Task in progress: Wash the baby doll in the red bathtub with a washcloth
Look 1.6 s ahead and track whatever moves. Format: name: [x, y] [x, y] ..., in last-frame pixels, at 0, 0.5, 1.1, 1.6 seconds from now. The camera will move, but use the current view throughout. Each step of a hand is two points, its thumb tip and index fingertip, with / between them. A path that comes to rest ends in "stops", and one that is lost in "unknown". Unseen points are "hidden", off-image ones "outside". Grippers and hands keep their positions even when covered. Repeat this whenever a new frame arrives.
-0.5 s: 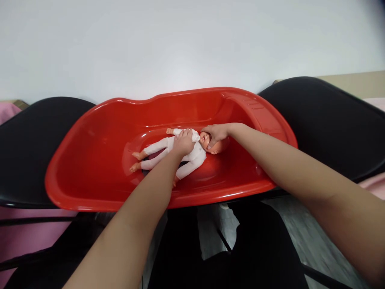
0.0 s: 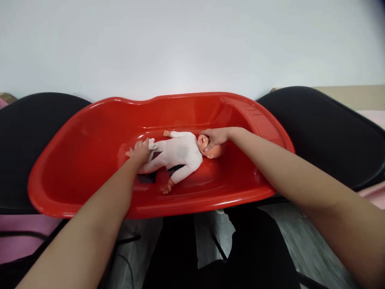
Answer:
white washcloth: [150, 147] [182, 148] [142, 140] [184, 143]
left hand: [157, 147]/[153, 139] [189, 148]/[188, 137] [145, 142]/[140, 140] [183, 142]/[185, 136]

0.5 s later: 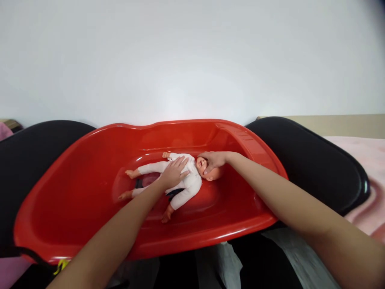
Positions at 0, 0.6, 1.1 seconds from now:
white washcloth: [182, 170] [142, 162] [185, 165]
left hand: [189, 171]/[188, 159] [146, 164]/[140, 162] [184, 164]/[185, 158]

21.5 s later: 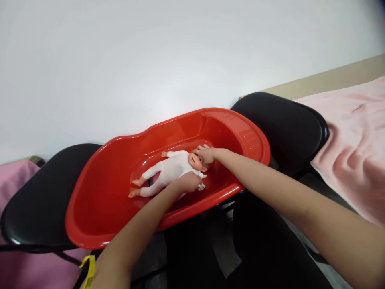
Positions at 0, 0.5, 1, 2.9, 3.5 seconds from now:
white washcloth: [199, 181] [186, 199] [172, 163] [155, 176] [173, 174]
left hand: [198, 188]/[199, 190] [190, 199]/[188, 197] [164, 153]/[167, 156] [150, 162]/[151, 166] [177, 162]/[178, 156]

